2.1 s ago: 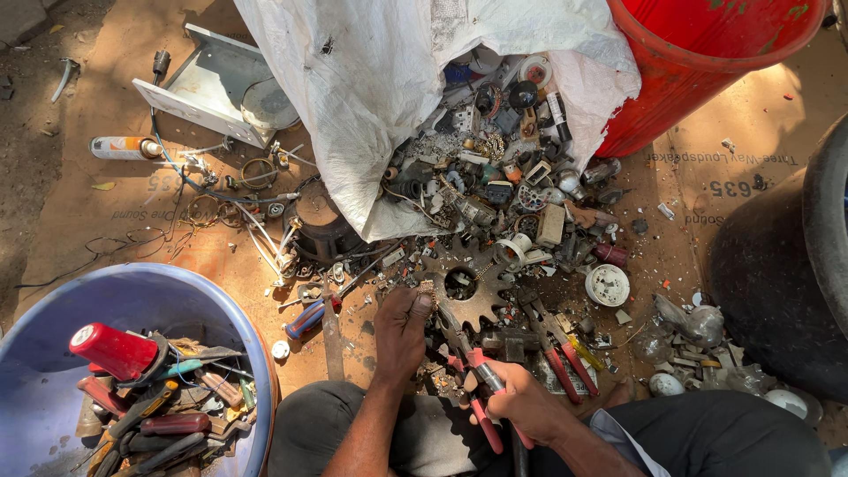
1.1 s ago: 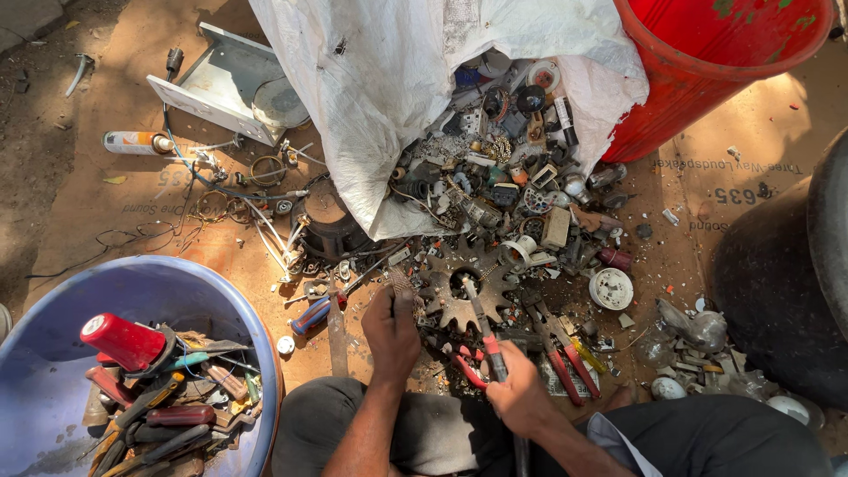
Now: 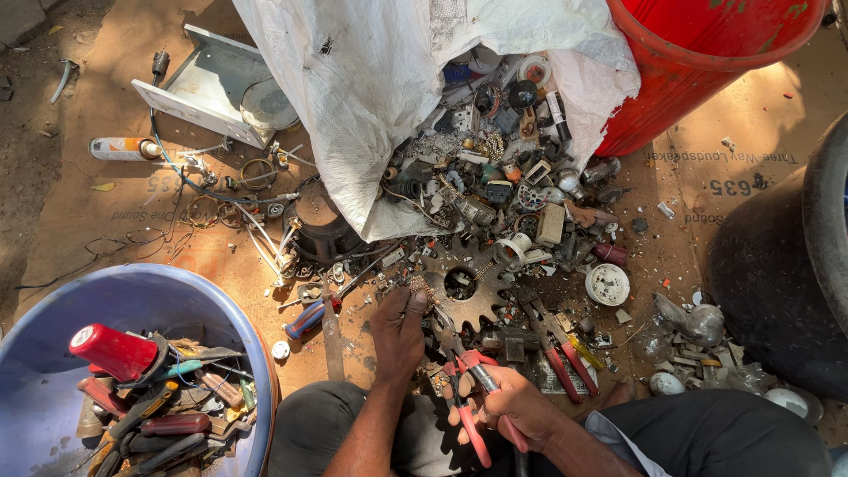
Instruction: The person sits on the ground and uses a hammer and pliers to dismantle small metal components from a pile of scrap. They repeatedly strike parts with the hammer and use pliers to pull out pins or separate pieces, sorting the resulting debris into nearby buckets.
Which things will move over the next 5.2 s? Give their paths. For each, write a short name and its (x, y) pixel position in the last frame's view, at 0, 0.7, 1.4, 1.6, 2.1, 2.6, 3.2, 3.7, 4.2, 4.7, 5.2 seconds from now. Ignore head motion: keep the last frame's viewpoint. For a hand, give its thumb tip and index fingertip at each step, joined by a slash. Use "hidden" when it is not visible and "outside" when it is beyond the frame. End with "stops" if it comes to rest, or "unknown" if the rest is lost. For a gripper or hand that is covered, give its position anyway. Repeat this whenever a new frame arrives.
red-handled pliers: (468, 374) (471, 369) (457, 363) (459, 363) (456, 366) (467, 352) (475, 371) (475, 402) (468, 471) outside (480, 456)
connector strip with gold pins: (420, 293) (435, 302) (414, 324) (410, 325) (396, 296) (389, 293) (358, 303) (377, 349) (409, 407) (424, 409) (449, 404)
left hand: (422, 292)/(418, 312) (436, 303)/(437, 300) (401, 291)/(417, 288) (404, 294)/(417, 294) (391, 287)/(403, 302) (396, 286)/(396, 313) (358, 291)/(366, 296) (408, 339)/(399, 307) (420, 373)/(430, 338) (425, 371)/(431, 333) (431, 367)/(441, 331)
right hand: (489, 411)/(449, 376) (481, 405)/(463, 387) (473, 406)/(458, 388) (481, 391)/(469, 364) (471, 401)/(456, 378) (481, 385)/(471, 362) (496, 411)/(482, 397) (495, 454)/(474, 430) outside outside outside/(477, 465)

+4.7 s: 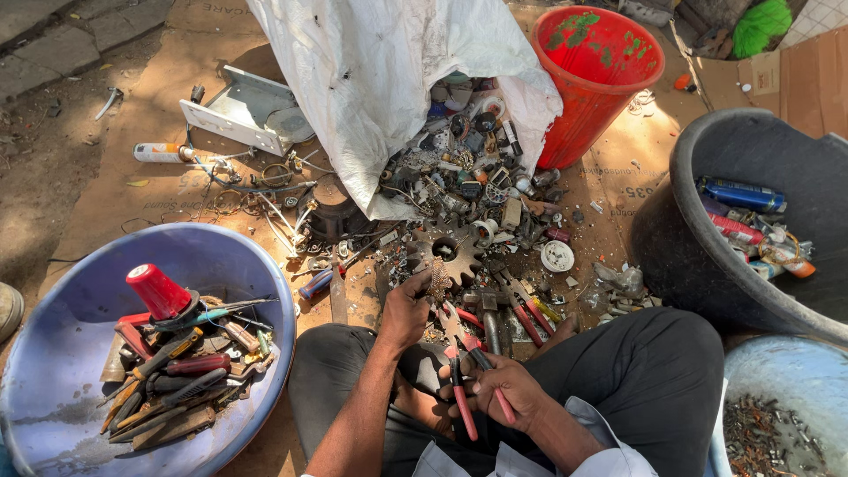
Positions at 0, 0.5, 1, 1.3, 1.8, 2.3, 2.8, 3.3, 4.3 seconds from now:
red-handled pliers: (468, 360) (470, 353) (474, 341) (472, 333) (470, 335) (477, 328) (475, 327) (456, 343) (458, 336)
connector strip with gold pins: (436, 278) (453, 271) (461, 257) (485, 246) (485, 246) (485, 246) (499, 204) hidden hidden
left hand: (426, 299)/(430, 272) (431, 295)/(437, 270) (438, 291)/(440, 271) (446, 287)/(435, 261) (415, 287)/(410, 275) (442, 269)/(440, 272) (458, 234)/(463, 235) (558, 185)/(557, 186) (410, 284)/(408, 277)
right hand: (477, 385)/(464, 368) (485, 382)/(468, 362) (480, 370)/(476, 354) (476, 368)/(478, 361) (480, 374)/(476, 370) (486, 354)/(473, 339) (477, 356)/(467, 340) (447, 360)/(437, 352) (465, 373)/(448, 355)

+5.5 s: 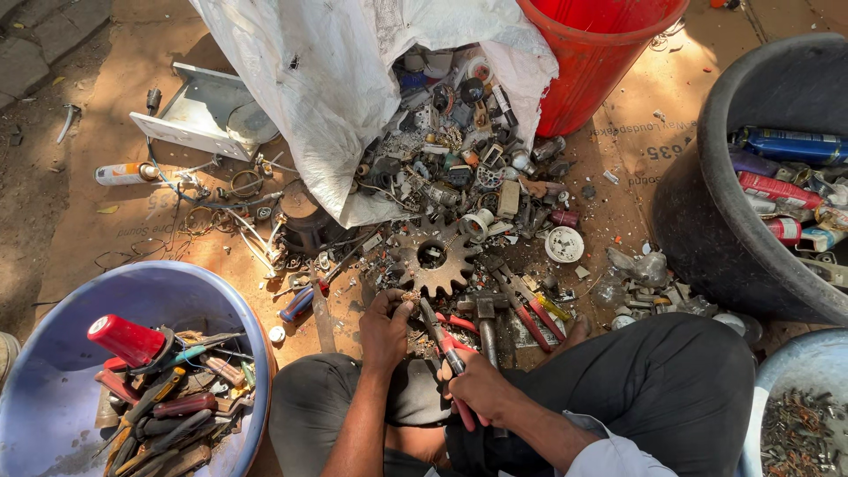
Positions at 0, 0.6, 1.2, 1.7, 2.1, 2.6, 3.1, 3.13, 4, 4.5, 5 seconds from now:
red-handled pliers: (449, 351) (452, 334) (445, 345) (444, 348) (443, 347) (448, 344) (450, 333) (449, 335) (444, 349) stops
small connector piece with pins: (407, 303) (404, 303) (398, 296) (395, 295) (399, 298) (402, 300) (387, 300) (386, 301) (403, 295) (401, 304) (396, 294)
left hand: (408, 304)/(405, 296) (403, 304)/(390, 288) (396, 299)/(389, 286) (398, 300)/(391, 293) (404, 302)/(398, 295) (406, 305)/(403, 295) (385, 297)/(382, 288) (384, 298)/(381, 288) (406, 302)/(403, 293) (390, 295)/(387, 289) (401, 297)/(395, 291)
right hand: (449, 387)/(437, 373) (463, 375)/(459, 359) (445, 391)/(428, 361) (451, 390)/(436, 374) (450, 388)/(432, 368) (457, 385)/(449, 380) (459, 376)/(449, 367) (459, 378)/(447, 367) (454, 386)/(439, 377) (450, 391)/(428, 352) (450, 387)/(437, 370)

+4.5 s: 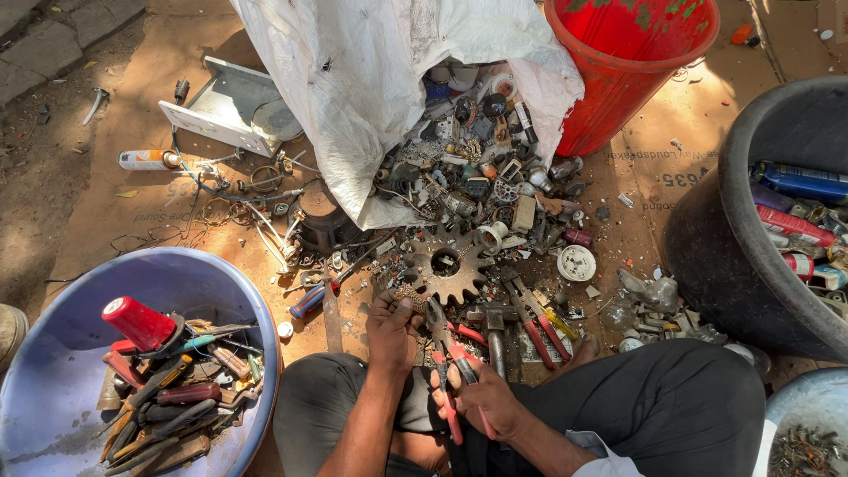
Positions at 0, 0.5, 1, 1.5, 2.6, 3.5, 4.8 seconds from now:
right hand: (460, 398)/(439, 357) (459, 393)/(446, 376) (457, 390)/(453, 382) (463, 390)/(466, 382) (460, 392)/(444, 378) (473, 378)/(470, 349) (461, 397)/(433, 374)

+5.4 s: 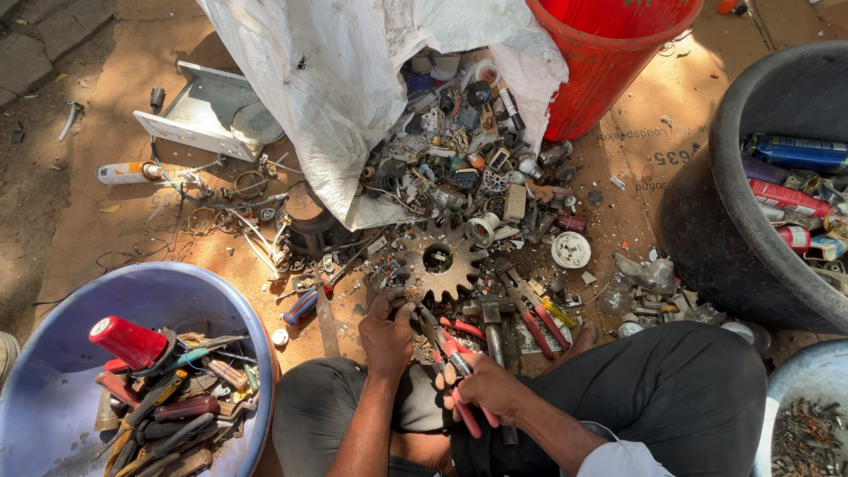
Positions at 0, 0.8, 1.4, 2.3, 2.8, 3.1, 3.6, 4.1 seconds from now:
red-handled pliers: (449, 358) (454, 340) (437, 365) (445, 356) (446, 358) (445, 358) (455, 367) (488, 373)
small connector piece with pins: (407, 302) (387, 297) (390, 291) (399, 296) (387, 308) (399, 320) (382, 319) (424, 310)
left hand: (410, 304)/(403, 291) (382, 302)/(375, 294) (388, 300)/(373, 284) (405, 303)/(387, 283) (405, 299)/(395, 295) (390, 302)/(392, 305) (373, 309)/(367, 297) (381, 286)/(414, 279)
right hand: (461, 394)/(447, 371) (470, 375)/(450, 339) (459, 406)/(431, 365) (460, 397)/(435, 361) (458, 398)/(458, 391) (460, 389)/(460, 363) (467, 394)/(447, 367) (499, 402)/(483, 378)

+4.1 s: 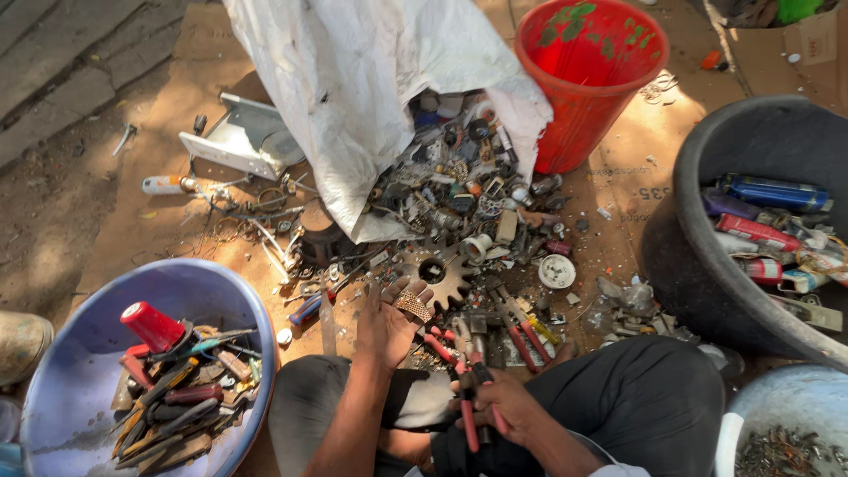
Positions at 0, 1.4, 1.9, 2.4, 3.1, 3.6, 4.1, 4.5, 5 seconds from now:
red-handled pliers: (469, 371) (481, 351) (475, 346) (474, 345) (474, 345) (476, 344) (505, 307) (491, 309) (487, 308)
left hand: (374, 284)/(404, 279) (407, 293)/(393, 279) (419, 288)/(416, 282) (444, 268)/(438, 268) (318, 233)/(305, 232) (389, 321)/(380, 314) (383, 290)/(381, 288) (407, 218)/(407, 222) (381, 226)/(382, 222)
right hand: (477, 398)/(464, 376) (477, 372)/(470, 355) (470, 373)/(462, 357) (469, 370)/(462, 357) (468, 373)/(461, 359) (471, 373)/(465, 358) (508, 330)/(514, 326) (504, 335)/(506, 323) (500, 331)/(503, 319)

